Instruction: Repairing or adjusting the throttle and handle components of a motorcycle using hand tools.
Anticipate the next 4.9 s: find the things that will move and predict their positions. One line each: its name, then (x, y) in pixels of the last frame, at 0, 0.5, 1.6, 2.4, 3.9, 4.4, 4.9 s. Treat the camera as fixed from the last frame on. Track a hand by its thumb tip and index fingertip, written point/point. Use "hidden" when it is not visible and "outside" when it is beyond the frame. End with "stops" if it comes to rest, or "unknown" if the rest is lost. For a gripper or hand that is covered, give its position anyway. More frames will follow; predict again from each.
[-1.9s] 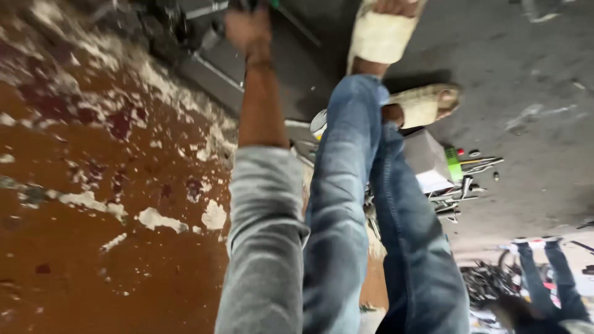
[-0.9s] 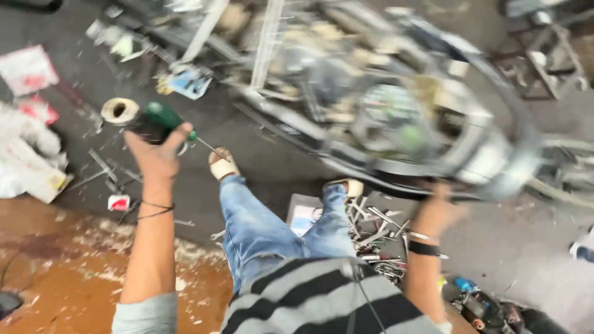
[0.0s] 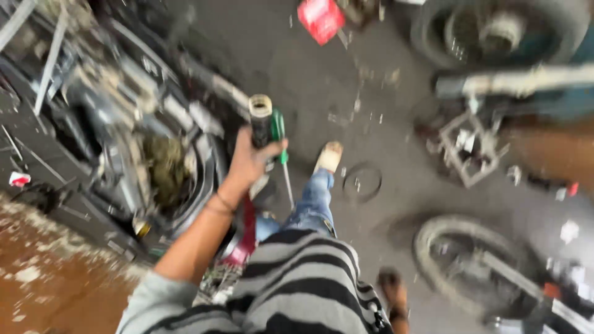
black throttle grip with white collar: (261, 125) outside outside outside hidden outside outside
green-handled screwdriver: (281, 148) outside outside outside outside outside outside
left hand: (286, 146)/(281, 138) outside outside outside outside outside outside
right hand: (383, 266)/(384, 269) (417, 76)/(424, 78) outside outside outside outside outside

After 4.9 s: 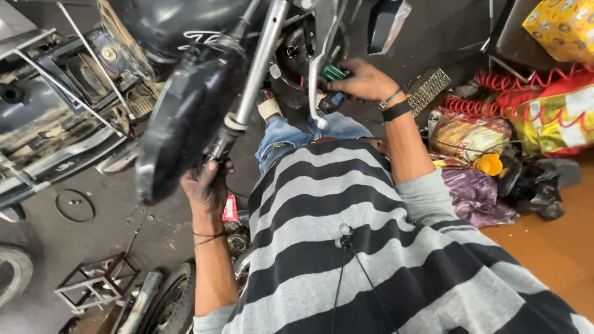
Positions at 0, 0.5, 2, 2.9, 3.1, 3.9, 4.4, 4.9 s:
black throttle grip with white collar: (220, 150) (232, 154) (234, 142) (234, 142) (234, 142) (234, 142) (234, 142) (248, 108)
green-handled screwdriver: (333, 74) (330, 74) (343, 126) (363, 81) (355, 83) (328, 107) (326, 95) (320, 91)
black switch housing with blue button: (331, 100) (331, 100) (321, 100) (335, 72) (325, 68) (284, 58) (278, 53) (271, 50)
left hand: (214, 161)/(208, 143) (228, 169)/(218, 151) (320, 89)/(319, 84) (332, 112)/(326, 106) (319, 96)/(311, 93) (301, 88)/(298, 83) (257, 146)/(243, 138) (262, 111)/(242, 92)
right hand: (332, 85)/(340, 70) (332, 87)/(341, 66) (344, 122)/(327, 104) (337, 94)/(340, 67) (337, 89)/(340, 65) (308, 100)/(310, 89) (306, 92)/(309, 84) (292, 90)/(290, 79)

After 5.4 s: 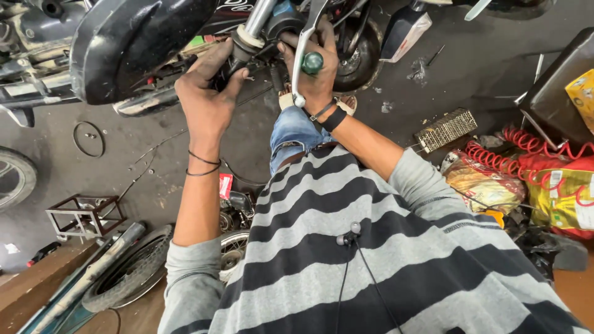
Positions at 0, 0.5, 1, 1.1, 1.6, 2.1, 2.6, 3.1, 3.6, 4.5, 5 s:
black throttle grip with white collar: (233, 61) (240, 46) (234, 61) (235, 63) (227, 71) (219, 73) (216, 69) (215, 65) (212, 64) (207, 82) (195, 92)
green-handled screwdriver: (312, 63) (317, 65) (310, 77) (314, 80) (306, 90) (296, 89) (296, 90) (299, 85) (307, 79) (314, 47) (313, 49)
black switch housing with blue button: (284, 23) (288, 18) (288, 29) (289, 31) (283, 46) (272, 47) (272, 46) (270, 45) (266, 49) (270, 41) (264, 42)
left hand: (244, 73)/(227, 41) (263, 54)/(235, 16) (276, 43)/(273, 16) (272, 42)/(271, 17) (268, 56)/(261, 38) (254, 56)/(252, 27) (252, 56)/(247, 32) (263, 59)/(261, 21) (260, 57)/(240, 47) (253, 53)/(250, 26) (247, 66)/(226, 32)
right hand: (283, 45)/(286, 36) (285, 46)/(287, 40) (287, 64)/(288, 50) (288, 69)/(289, 55) (290, 73)/(291, 67) (280, 69)/(280, 60) (282, 73)/(282, 67) (283, 69)/(283, 62) (285, 72)/(284, 59) (283, 58)/(284, 47) (284, 54)/(285, 31)

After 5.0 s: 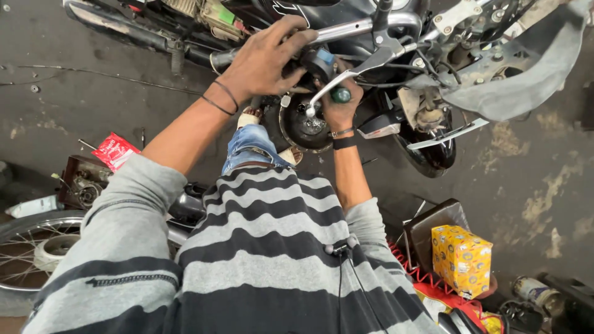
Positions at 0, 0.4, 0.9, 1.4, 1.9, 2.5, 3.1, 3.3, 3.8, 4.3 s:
black throttle grip with white collar: (243, 53) (251, 52) (260, 57) (270, 47) (278, 37) (294, 39) (297, 38) (286, 38) (275, 41) (298, 35)
green-handled screwdriver: (341, 95) (339, 90) (321, 102) (330, 95) (341, 85) (336, 92) (334, 92) (335, 90) (336, 91) (331, 91)
black switch housing with blue button: (318, 63) (318, 62) (324, 72) (340, 49) (347, 25) (345, 45) (345, 41) (343, 40) (343, 41) (337, 38)
left hand: (300, 68)/(312, 34) (305, 74)/(320, 43) (302, 61)/(332, 45) (335, 46)/(350, 20) (332, 17)/(319, 18) (339, 40)/(331, 47) (324, 23)/(321, 35) (299, 19)/(304, 26) (299, 55)/(297, 7) (308, 52)/(303, 18)
right hand: (317, 82)/(330, 68) (317, 82)/(328, 81) (312, 77)/(321, 73) (318, 60)/(331, 53) (322, 51)/(326, 51) (323, 58)/(328, 53) (323, 60)/(331, 56) (325, 57)/(333, 51) (323, 60)/(328, 55) (320, 62)/(328, 56)

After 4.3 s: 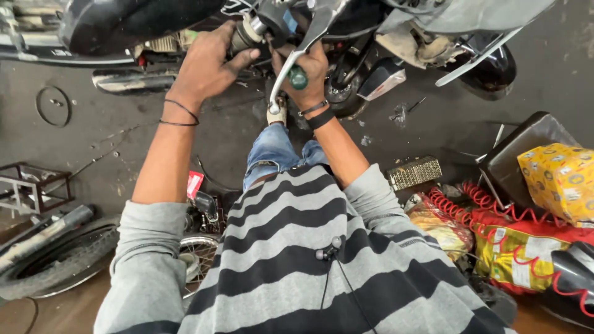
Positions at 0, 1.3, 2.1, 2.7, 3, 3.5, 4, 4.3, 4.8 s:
black throttle grip with white collar: (236, 41) (237, 39) (238, 39) (248, 38) (265, 32) (248, 28) (247, 27) (245, 24) (239, 38)
green-handled screwdriver: (297, 77) (296, 79) (310, 80) (314, 69) (325, 71) hidden hidden hidden (313, 57)
black switch housing with blue button: (278, 19) (274, 22) (289, 24) (300, 34) (311, 43) (296, 40) (285, 29) (283, 21) (290, 19)
left hand: (253, 53)/(233, 20) (253, 53)/(241, 30) (250, 37)/(249, 26) (260, 45)/(261, 14) (261, 43)/(285, 44) (255, 38)/(262, 11) (262, 37)/(251, 5) (258, 31)/(247, 3) outside/(262, 37)
right hand: (274, 53)/(277, 44) (274, 50)/(275, 41) (292, 66)/(289, 54) (287, 54)/(304, 47) (297, 61)/(323, 54) (288, 62)/(305, 47) (280, 51)/(296, 46) (292, 62)/(305, 68) (279, 41)/(306, 43)

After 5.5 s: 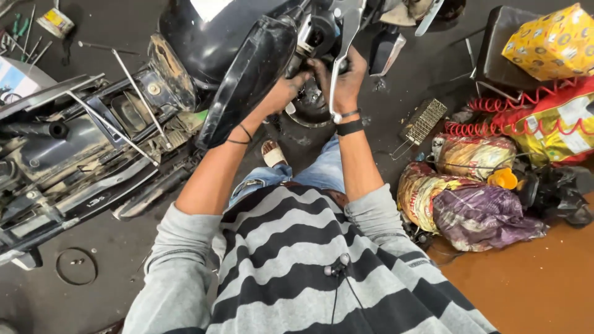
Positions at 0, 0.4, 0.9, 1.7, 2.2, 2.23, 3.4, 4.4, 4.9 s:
green-handled screwdriver: (342, 65) (346, 69) (347, 65) (350, 64) (356, 61) (356, 61) (347, 54) (346, 62) (343, 52)
left hand: (308, 72)/(295, 47) (310, 84)/(296, 84) (312, 76)/(308, 65) (312, 89)/(305, 74) (287, 81)/(301, 80) (278, 79)/(297, 76) (299, 44)/(309, 45) (293, 37)/(312, 42) (276, 62)/(290, 66)
right hand: (312, 57)/(324, 47) (319, 60)/(332, 37) (316, 60)/(329, 37) (316, 65)/(330, 43) (331, 60)/(353, 34) (330, 60)/(351, 34) (320, 53)/(333, 24) (316, 51)/(331, 22) (311, 44)/(331, 17)

